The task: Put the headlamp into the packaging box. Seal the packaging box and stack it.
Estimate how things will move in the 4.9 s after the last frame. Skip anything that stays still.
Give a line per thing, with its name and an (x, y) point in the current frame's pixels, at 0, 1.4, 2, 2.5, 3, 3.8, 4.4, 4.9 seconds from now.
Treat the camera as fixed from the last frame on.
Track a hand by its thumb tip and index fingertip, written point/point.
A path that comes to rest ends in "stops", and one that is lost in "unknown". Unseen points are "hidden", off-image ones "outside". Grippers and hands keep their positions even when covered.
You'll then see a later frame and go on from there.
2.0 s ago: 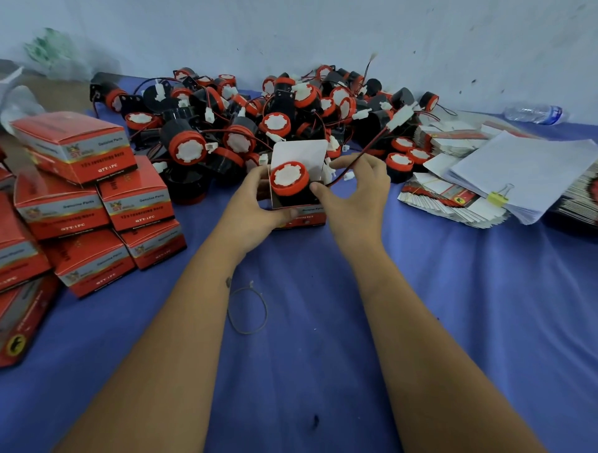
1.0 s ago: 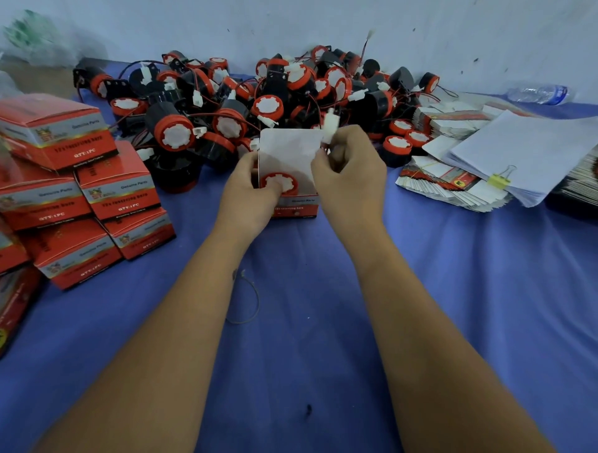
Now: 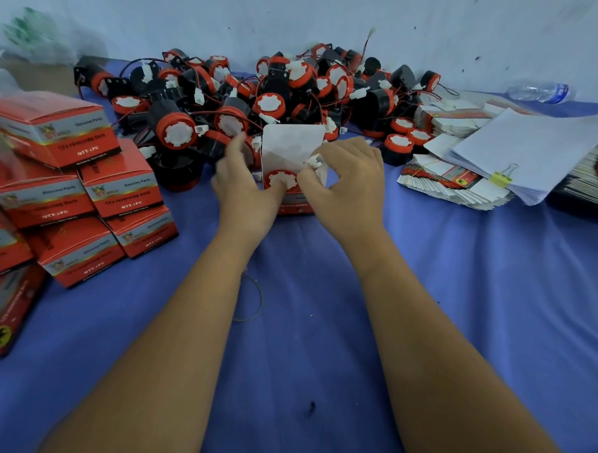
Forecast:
left hand: (284, 177)/(254, 139) (278, 180)/(299, 159) (270, 182)/(295, 169) (278, 183)/(308, 170) (269, 165)/(276, 148) (276, 181)/(292, 168) (281, 178)/(292, 164) (285, 181)/(295, 173)
right hand: (313, 166)/(318, 178) (310, 169)/(296, 167) (331, 170)/(321, 162) (315, 170)/(309, 165) (309, 179)/(309, 157) (295, 201)/(292, 176) (299, 180)/(293, 166) (313, 185)/(296, 163)

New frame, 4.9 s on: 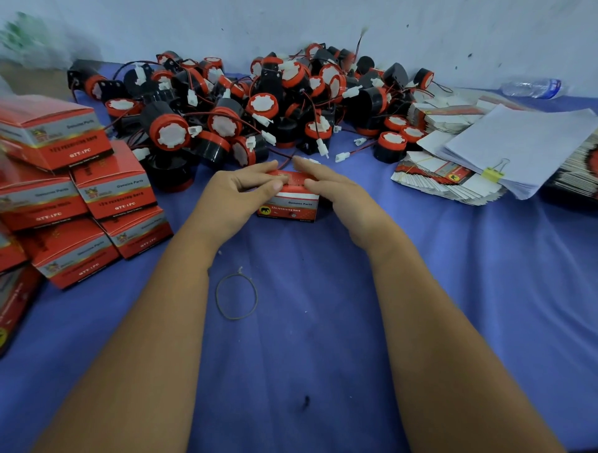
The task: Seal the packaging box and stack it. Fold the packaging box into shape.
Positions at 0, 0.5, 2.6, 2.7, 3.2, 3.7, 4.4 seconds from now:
red packaging box: (291, 198) (290, 198) (5, 117) stops
red packaging box: hidden hidden hidden hidden (437, 173) (385, 156) (302, 142)
left hand: (279, 180)/(288, 172) (277, 175)/(285, 171) (273, 186)/(279, 181) (288, 198)/(286, 186) (289, 193)/(289, 187) (282, 180)/(291, 189) (296, 137)/(295, 109)
right hand: (306, 184)/(289, 162) (306, 190)/(284, 164) (259, 144)/(268, 113) (329, 156)/(341, 133) (403, 190)/(427, 171) (397, 169)/(391, 165) (304, 161)/(301, 147)

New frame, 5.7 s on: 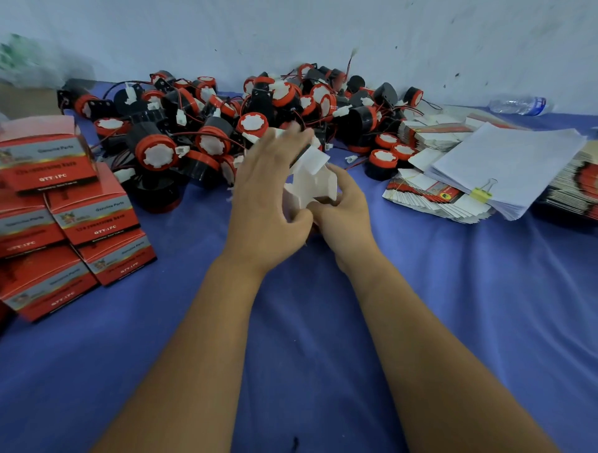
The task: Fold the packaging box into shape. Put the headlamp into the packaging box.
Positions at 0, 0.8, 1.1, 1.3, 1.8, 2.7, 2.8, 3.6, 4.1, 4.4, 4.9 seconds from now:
red packaging box: (310, 187) (289, 171) (288, 188) (294, 196) (298, 193) (292, 198) (292, 198) (291, 204) (292, 200) (293, 193) (254, 167)
left hand: (299, 205)/(308, 130) (277, 161)/(271, 139) (280, 151)/(284, 163) (278, 161)/(282, 162) (280, 169)/(295, 148) (272, 176)/(276, 154) (271, 177)/(274, 152) (280, 192)/(282, 165) (236, 160)/(277, 161) (245, 152)/(268, 135) (228, 169)/(236, 159)
right hand: (312, 214)/(312, 169) (326, 162)/(321, 142) (303, 170)/(303, 161) (310, 181)/(301, 178) (314, 195)/(305, 160) (310, 180)/(298, 157) (307, 181)/(294, 159) (300, 201)/(304, 176) (321, 165)/(303, 175) (329, 154)/(300, 170) (301, 188)/(324, 138)

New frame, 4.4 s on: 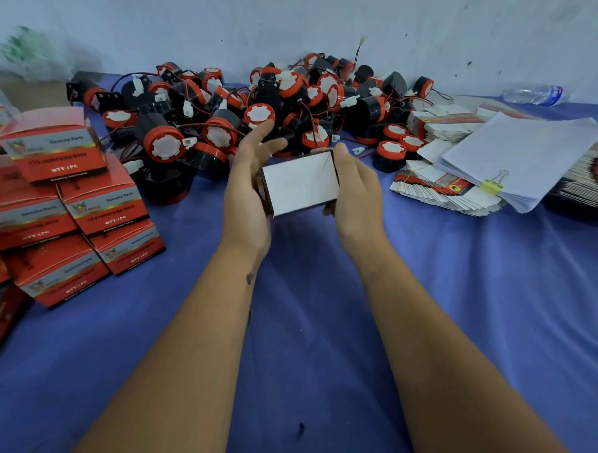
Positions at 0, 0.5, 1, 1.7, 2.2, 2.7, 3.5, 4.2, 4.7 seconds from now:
red packaging box: (300, 184) (261, 158) (196, 163) (199, 163) (229, 159) (277, 180) (288, 188) (284, 174) (262, 178)
red and black headlamp: hidden hidden hidden (264, 155) (358, 159) (382, 160) (278, 177) (274, 186) (258, 185)
left hand: (252, 143)/(275, 125) (235, 160)/(243, 151) (171, 181)/(164, 172) (172, 179)/(165, 171) (202, 171)/(200, 155) (246, 165)/(248, 149) (249, 160)/(264, 147) (264, 162)/(270, 148) (243, 176)/(235, 161)
right hand: (336, 145)/(307, 161) (308, 179)/(332, 128) (285, 185)/(279, 154) (254, 144)/(294, 139) (372, 160)/(357, 160) (348, 161)/(360, 154) (311, 184)/(304, 183) (280, 189)/(275, 196) (291, 203)/(291, 212)

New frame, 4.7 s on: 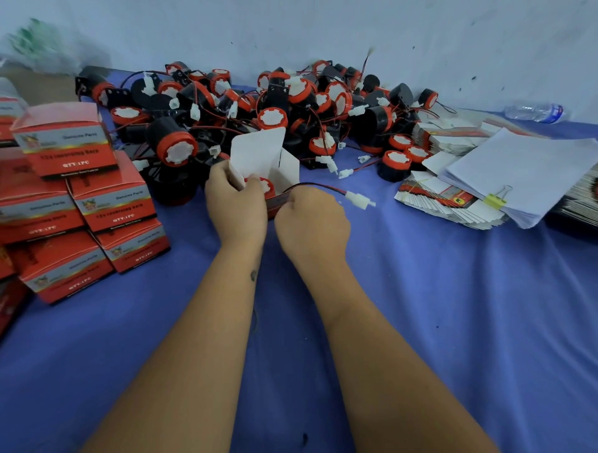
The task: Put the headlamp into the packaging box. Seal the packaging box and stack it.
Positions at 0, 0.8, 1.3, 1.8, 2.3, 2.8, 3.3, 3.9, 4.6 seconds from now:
red packaging box: (269, 182) (287, 192) (292, 200) (293, 203) (292, 202) (299, 206) (293, 209) (300, 209) (294, 212)
red and black headlamp: (265, 189) (282, 194) (289, 197) (290, 197) (287, 195) (284, 193) (285, 197) hidden hidden
left hand: (251, 179)/(243, 163) (282, 189)/(286, 167) (289, 192)/(292, 167) (286, 191)/(292, 169) (294, 169)/(287, 169) (305, 188)/(288, 169) (260, 157)/(288, 159) (280, 186)/(288, 162) (279, 193)/(288, 177)
right hand: (298, 208)/(298, 217) (297, 177)/(295, 169) (301, 182)/(302, 171) (318, 187)/(298, 178) (310, 197)/(311, 213) (341, 178)/(329, 175) (307, 193)/(304, 192) (319, 191)/(315, 165) (311, 200)/(303, 192)

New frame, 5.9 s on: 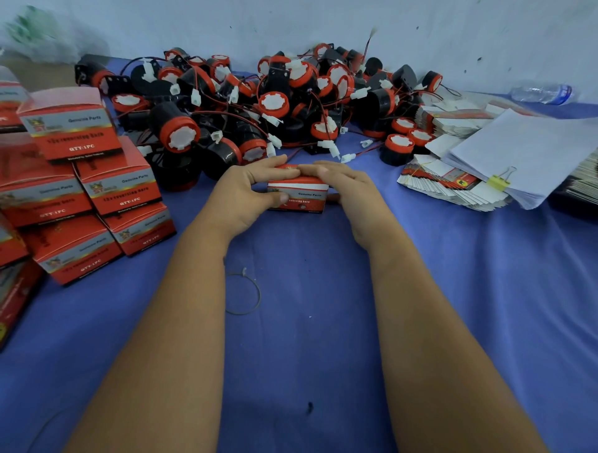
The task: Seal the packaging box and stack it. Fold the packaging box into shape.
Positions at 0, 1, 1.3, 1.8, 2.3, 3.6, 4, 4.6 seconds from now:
red packaging box: (299, 193) (302, 181) (168, 221) stops
red packaging box: hidden hidden hidden hidden (434, 177) (276, 158) (284, 158) (336, 182)
left hand: (286, 197)/(294, 161) (278, 169)/(291, 159) (280, 146)/(304, 134) (230, 163)/(243, 151) (275, 173)/(295, 171) (249, 126)/(251, 111) (309, 155)/(282, 131) (354, 220)/(339, 140)
right hand: (318, 171)/(301, 166) (302, 177)/(307, 153) (368, 159)/(366, 153) (330, 171)/(317, 160) (438, 195)/(451, 183) (307, 174)/(294, 166) (305, 180)/(303, 167) (364, 172)/(362, 163)

